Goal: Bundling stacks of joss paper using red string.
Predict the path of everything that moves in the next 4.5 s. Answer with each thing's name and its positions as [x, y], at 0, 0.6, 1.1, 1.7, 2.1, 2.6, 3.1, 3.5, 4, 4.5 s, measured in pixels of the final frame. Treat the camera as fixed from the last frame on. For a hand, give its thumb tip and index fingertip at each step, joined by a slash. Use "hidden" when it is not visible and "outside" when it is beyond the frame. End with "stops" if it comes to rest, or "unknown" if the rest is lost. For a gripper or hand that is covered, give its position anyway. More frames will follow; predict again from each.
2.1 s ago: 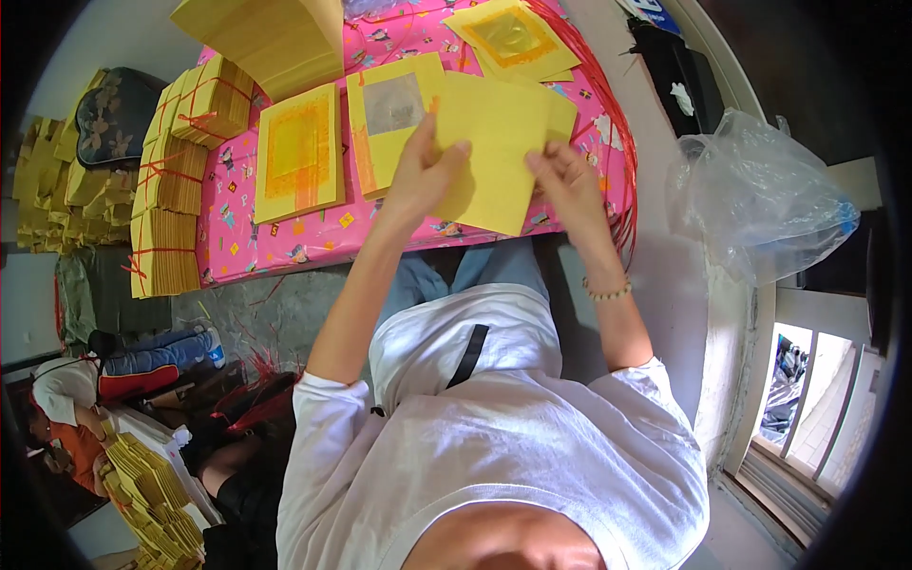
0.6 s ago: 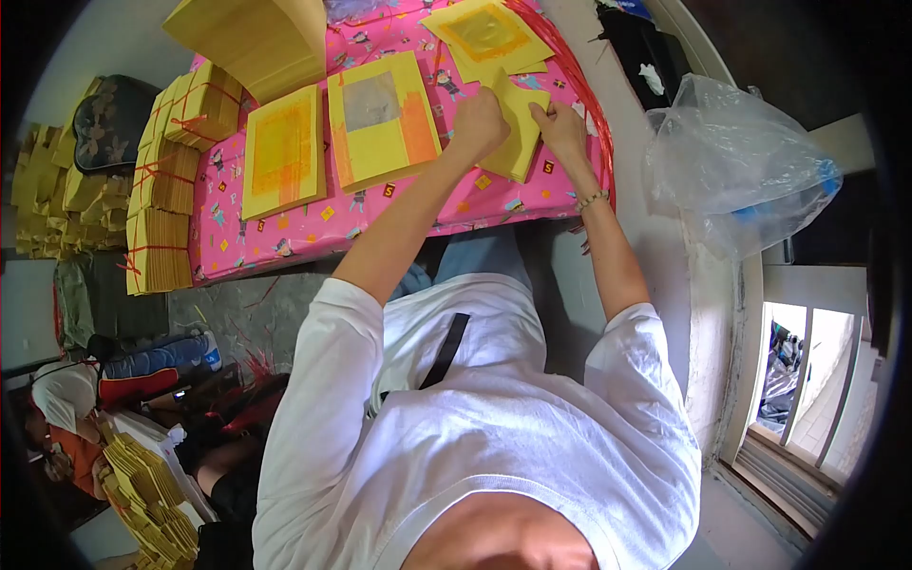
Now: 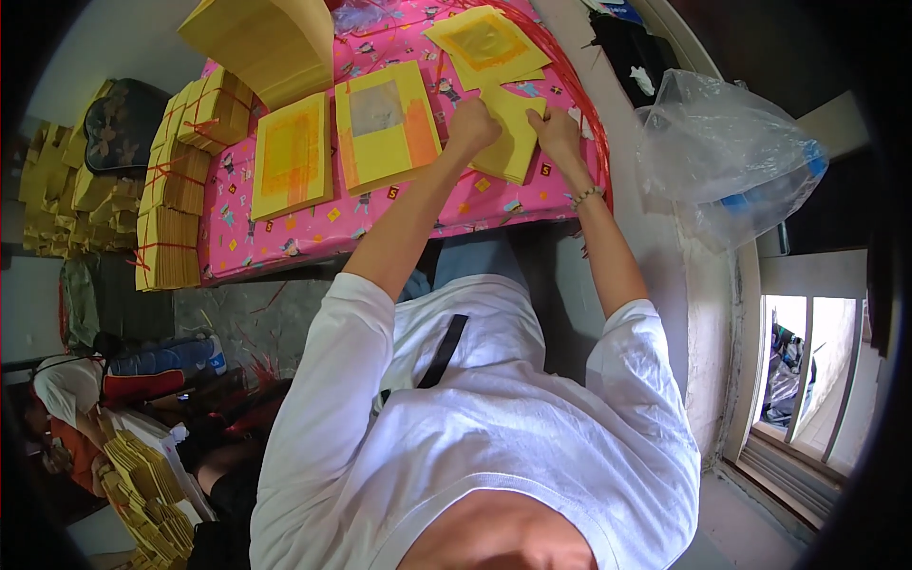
yellow joss paper sheaf with silver foil: [510, 131] [510, 112] stops
yellow joss paper sheaf with silver foil: [386, 124] [386, 124] [386, 124] [381, 121] [383, 125] [386, 122] [380, 113] [388, 104] [393, 117] [402, 109]
left hand: [491, 123]/[478, 113] [468, 128]/[460, 101] [395, 190]/[389, 168] [393, 190]/[390, 181] [391, 178]/[389, 175] [389, 171]/[383, 172] [395, 156]/[389, 145] [365, 127]/[367, 111] [372, 126]/[353, 107] [383, 108]/[377, 93]
right hand: [526, 112]/[537, 116] [536, 102]/[551, 88] [445, 174]/[437, 150] [442, 167]/[446, 160] [437, 158]/[442, 153] [433, 150]/[441, 147] [420, 127]/[430, 121] [398, 123]/[423, 71] [393, 135]/[394, 101] [399, 105]/[401, 88]

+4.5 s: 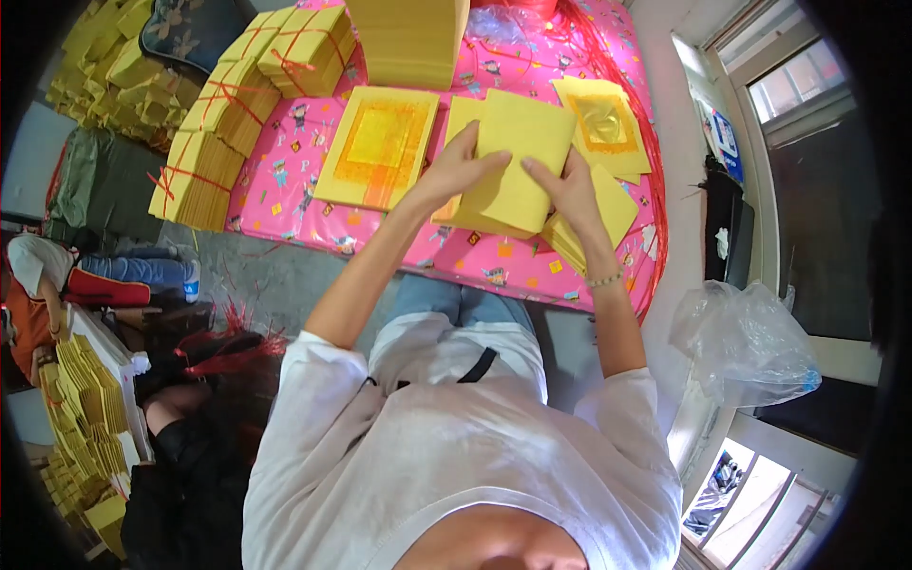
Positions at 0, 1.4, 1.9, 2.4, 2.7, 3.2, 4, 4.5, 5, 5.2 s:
yellow joss paper sheaf with silver foil: [517, 160] [552, 173] [556, 194] [550, 218] [542, 224] [542, 225] [543, 199] [598, 203] [603, 219] [599, 221]
left hand: [508, 156]/[504, 133] [548, 169]/[546, 147] [537, 199]/[532, 156] [527, 208]/[525, 168] [519, 208]/[518, 171] [516, 210]/[513, 177] [510, 185]/[503, 159] [583, 177]/[571, 155] [594, 198]/[581, 185] [590, 202]/[579, 186]
right hand: [525, 162]/[530, 142] [560, 177]/[567, 155] [560, 208]/[565, 179] [582, 191]/[576, 187] [562, 221]/[555, 222] [539, 250]/[531, 243] [511, 356]/[514, 358] [505, 365]/[519, 377] [625, 267]/[620, 272] [612, 235]/[616, 247]

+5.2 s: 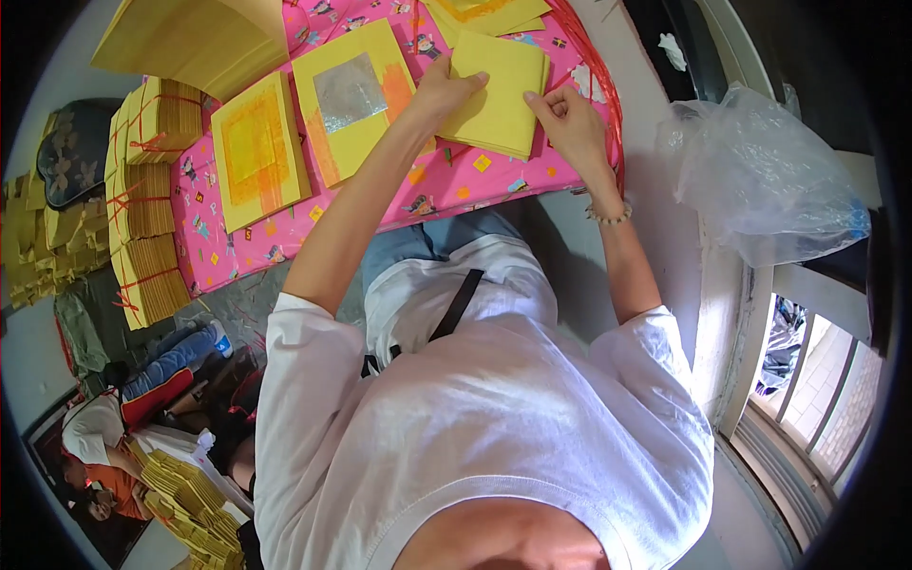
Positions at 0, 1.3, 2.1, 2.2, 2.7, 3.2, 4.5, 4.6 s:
yellow joss paper sheaf with silver foil: [494, 93] [492, 95] [408, 95] stops
yellow joss paper sheaf with silver foil: [356, 100] [356, 100] [356, 100] [356, 100] [360, 106] [361, 105] [363, 74] [360, 74]
left hand: [490, 74]/[474, 65] [495, 81]/[471, 71] [383, 154]/[374, 126] [377, 164]/[368, 137] [377, 167]/[375, 157] [375, 156]/[372, 153] [338, 119]/[339, 97] [339, 119]/[335, 95]
right hand: [534, 97]/[550, 108] [533, 96]/[555, 95] [504, 81]/[519, 46] [469, 99]/[473, 63] [429, 145]/[428, 127] [421, 132]/[429, 121] [373, 117]/[372, 52] [372, 119]/[371, 58]

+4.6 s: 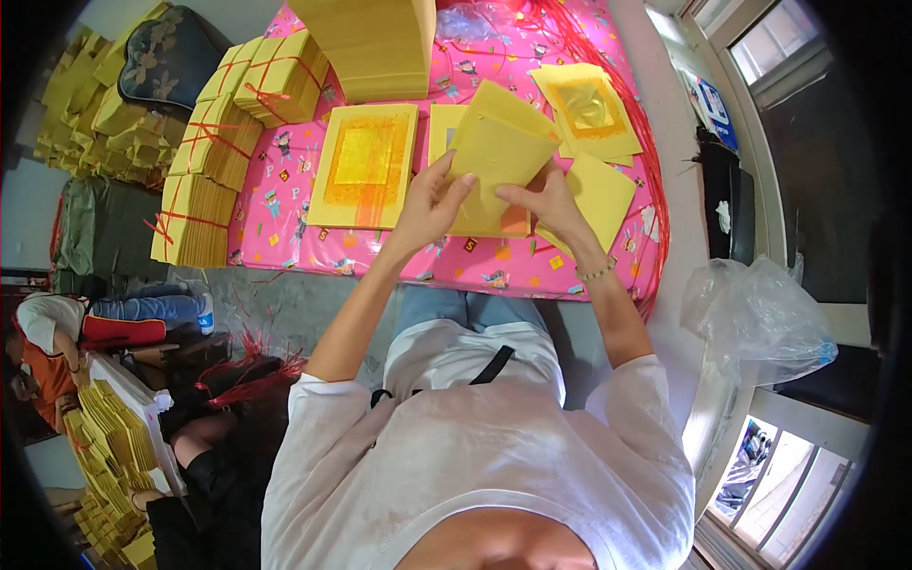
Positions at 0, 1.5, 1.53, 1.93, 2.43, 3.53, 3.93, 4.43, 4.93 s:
yellow joss paper sheaf with silver foil: [499, 148] [520, 180] [521, 181] [527, 180] [529, 181] [553, 189] [563, 203] [556, 218] [544, 222]
left hand: [475, 178]/[476, 155] [513, 164]/[511, 156] [514, 164]/[511, 156] [519, 161]/[517, 153] [526, 162]/[523, 149] [546, 183]/[536, 151] [546, 202]/[536, 164] [546, 207]/[541, 174] [537, 209]/[532, 178]
right hand: [499, 191]/[512, 139] [528, 172]/[526, 156] [529, 172]/[527, 157] [537, 171]/[531, 158] [540, 171]/[535, 160] [562, 187]/[561, 163] [578, 202]/[579, 175] [602, 181]/[596, 172] [585, 209]/[576, 204]

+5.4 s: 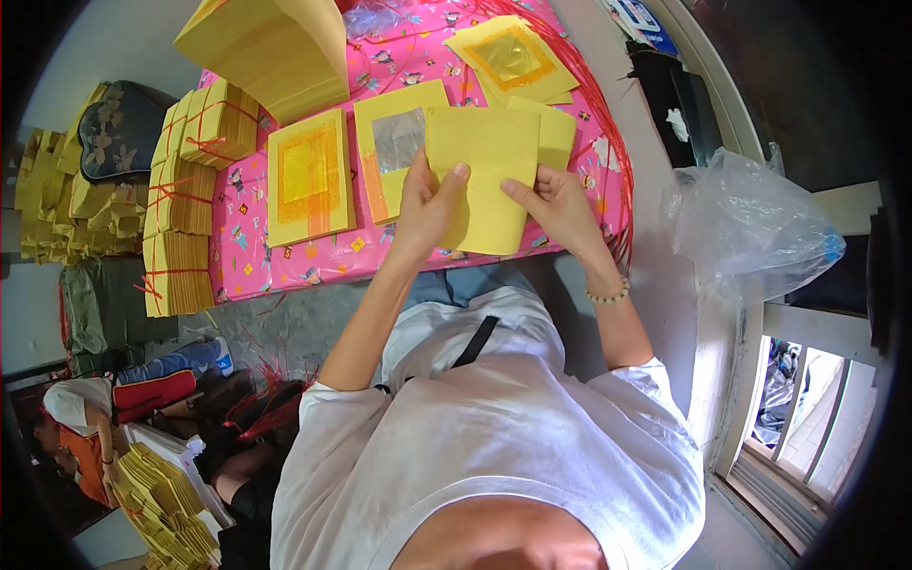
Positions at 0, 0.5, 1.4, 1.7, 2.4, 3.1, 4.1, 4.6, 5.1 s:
yellow joss paper sheaf with silver foil: [482, 178] [485, 162] [507, 240] [519, 223] [535, 153] [529, 155] [512, 142] stops
left hand: [466, 167]/[457, 138] [468, 146]/[466, 127] [503, 229]/[491, 200] [505, 202]/[499, 173] [524, 136]/[514, 133] [529, 145]/[511, 136] [522, 146]/[507, 120] [452, 175]/[446, 153] [428, 209]/[427, 198]
right hand: [508, 181]/[501, 180] [509, 188]/[503, 189] [525, 182]/[522, 175] [581, 137]/[556, 147] [552, 148]/[558, 136] [538, 168]/[563, 129] unknown

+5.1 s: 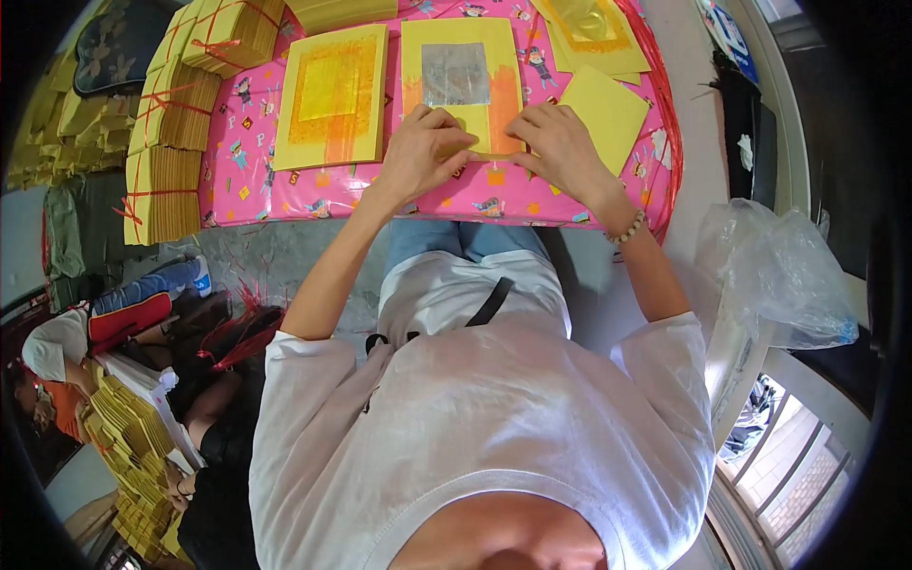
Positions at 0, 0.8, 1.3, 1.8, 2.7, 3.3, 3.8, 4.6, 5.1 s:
yellow joss paper sheaf with silver foil: [462, 87] [460, 85] [459, 77] [495, 77] [486, 84] [514, 89] [514, 89] [542, 104] [534, 111]
left hand: [467, 155]/[470, 142] [471, 141]/[462, 138] [467, 137]/[468, 120] [465, 108]/[462, 87] [465, 97]/[452, 66] [497, 75]/[498, 67] [514, 78]/[511, 67] [530, 107]/[515, 65] [521, 107]/[511, 68]
right hand: [520, 153]/[518, 133] [519, 137]/[527, 135] [518, 124]/[522, 117] [496, 113]/[511, 57] [487, 109]/[502, 71] [520, 83]/[525, 60] [525, 85]/[525, 64] [548, 106]/[551, 78] [568, 89]/[553, 79]

